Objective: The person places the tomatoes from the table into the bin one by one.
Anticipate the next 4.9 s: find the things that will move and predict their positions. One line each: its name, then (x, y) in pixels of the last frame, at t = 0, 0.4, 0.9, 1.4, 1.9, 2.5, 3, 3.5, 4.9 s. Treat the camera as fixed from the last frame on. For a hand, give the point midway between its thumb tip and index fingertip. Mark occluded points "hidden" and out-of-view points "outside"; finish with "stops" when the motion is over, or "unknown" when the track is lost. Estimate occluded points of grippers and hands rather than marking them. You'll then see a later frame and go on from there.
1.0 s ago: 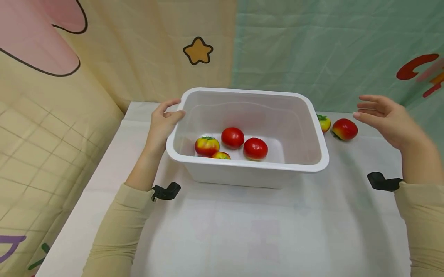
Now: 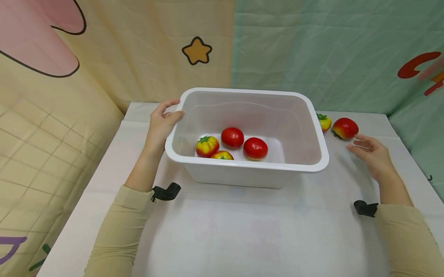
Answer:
red tomato with green stem: (345, 129) (345, 129) (345, 129) (345, 129) (345, 129) (345, 128) (347, 127) (351, 122) (353, 105)
right hand: (352, 139) (350, 140) (353, 136) (356, 131) (354, 126) (350, 124) (352, 123) (358, 118) (358, 98)

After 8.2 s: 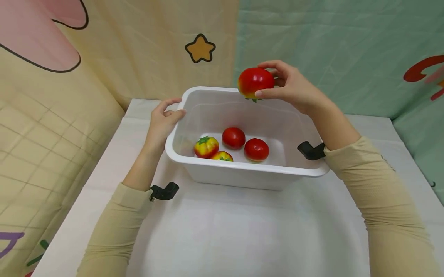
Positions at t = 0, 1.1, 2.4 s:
red tomato with green stem: (256, 83) (236, 126) (271, 161)
right hand: (256, 78) (239, 110) (338, 90)

